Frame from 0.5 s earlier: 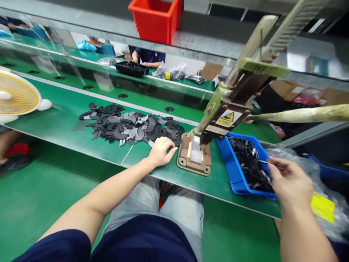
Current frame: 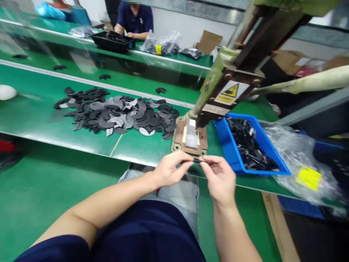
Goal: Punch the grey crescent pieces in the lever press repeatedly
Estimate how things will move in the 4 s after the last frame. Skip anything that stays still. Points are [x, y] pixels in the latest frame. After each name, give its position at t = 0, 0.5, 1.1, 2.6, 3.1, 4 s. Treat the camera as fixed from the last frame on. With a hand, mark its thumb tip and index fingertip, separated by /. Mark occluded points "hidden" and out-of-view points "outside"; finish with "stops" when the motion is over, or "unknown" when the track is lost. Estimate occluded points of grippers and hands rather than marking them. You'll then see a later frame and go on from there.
pale green press lever: [303, 84] [303, 84] [303, 84] hidden [267, 139] [269, 147]
thin black plastic strip: [196, 159] [184, 162] [181, 165] [195, 133] stops
left hand: [192, 167]/[196, 162] [183, 164]/[184, 161] [180, 160]/[179, 164] [191, 133]/[194, 134] [165, 101]/[164, 98] [180, 103]/[174, 105]
right hand: [204, 162]/[207, 158] [189, 164]/[190, 159] [186, 170]/[184, 164] unknown

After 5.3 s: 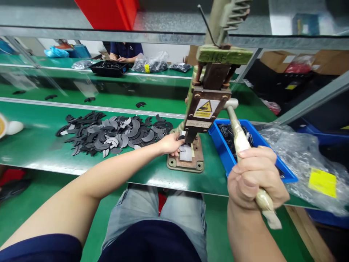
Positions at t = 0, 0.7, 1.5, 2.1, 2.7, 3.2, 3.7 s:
pale green press lever: [246, 157] [244, 154] [246, 156] [247, 154] [247, 154] [247, 154] [310, 74]
grey crescent piece: hidden hidden [152, 126] [170, 138] [177, 142] [177, 143] [175, 144]
left hand: [186, 141]/[184, 142] [153, 124]/[147, 117] [156, 127]/[151, 130] [174, 137]/[168, 137] [183, 140]/[175, 142] [184, 142]/[176, 142] [181, 140]/[173, 144]
right hand: [246, 174]/[240, 182] [248, 174]/[240, 184] [248, 175]/[240, 181] [248, 175]/[240, 181] [248, 175]/[240, 181] [247, 174]/[239, 180] outside

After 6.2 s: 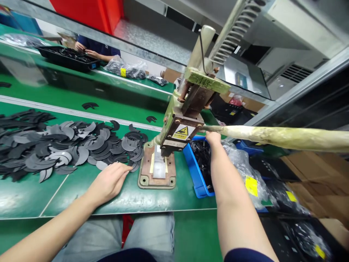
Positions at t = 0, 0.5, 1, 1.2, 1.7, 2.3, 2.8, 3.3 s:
pale green press lever: [278, 135] [278, 135] [278, 135] [278, 135] [278, 135] [278, 135] [278, 135] [266, 117]
thin black plastic strip: hidden hidden hidden hidden [198, 170] [153, 207] [155, 194] [156, 158]

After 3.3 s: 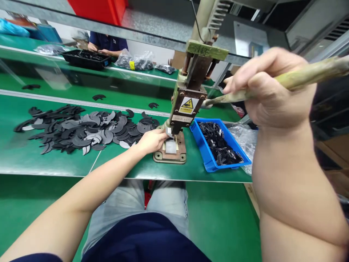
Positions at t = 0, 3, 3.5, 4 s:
pale green press lever: [278, 83] [216, 146] hidden hidden
left hand: [165, 139]/[169, 138] [172, 135]/[165, 136] [173, 137]/[169, 137] [172, 134]/[168, 137]
right hand: [258, 77]/[252, 70] [211, 150]/[210, 156] unknown

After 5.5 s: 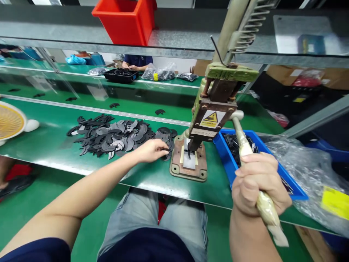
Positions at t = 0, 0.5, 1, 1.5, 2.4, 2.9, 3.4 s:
pale green press lever: [250, 164] [250, 164] [250, 164] [250, 163] [250, 164] [313, 102] [277, 109]
thin black plastic strip: [191, 151] [191, 151] [191, 151] [191, 151] [191, 151] [187, 154] [179, 173]
grey crescent piece: [189, 150] [189, 150] [189, 150] [189, 150] [189, 150] [185, 152] [177, 168]
grey crescent piece: [166, 151] [172, 147] [181, 148] [183, 150] [181, 149] [178, 152] [166, 168]
left hand: [168, 152]/[167, 151] [175, 149]/[169, 150] [187, 148]/[181, 149] [188, 149]/[184, 149] [187, 148]/[181, 150] [184, 148]/[176, 152] [168, 164]/[162, 167]
right hand: [244, 175]/[242, 186] [245, 176]/[243, 186] [245, 176]/[242, 186] [246, 175]/[241, 185] [248, 175]/[244, 186] [333, 88]/[330, 84] [177, 175]/[177, 168]

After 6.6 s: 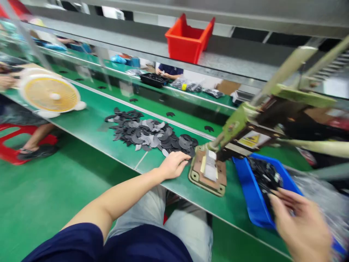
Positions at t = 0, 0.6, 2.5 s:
pale green press lever: [319, 147] [319, 147] [284, 193]
thin black plastic strip: [274, 192] [202, 198] [221, 165]
left hand: [187, 164]/[190, 160] [195, 202]/[200, 195] [179, 148]/[183, 144]
right hand: [257, 194]/[267, 189] [207, 204]/[209, 197] [266, 198]/[274, 194]

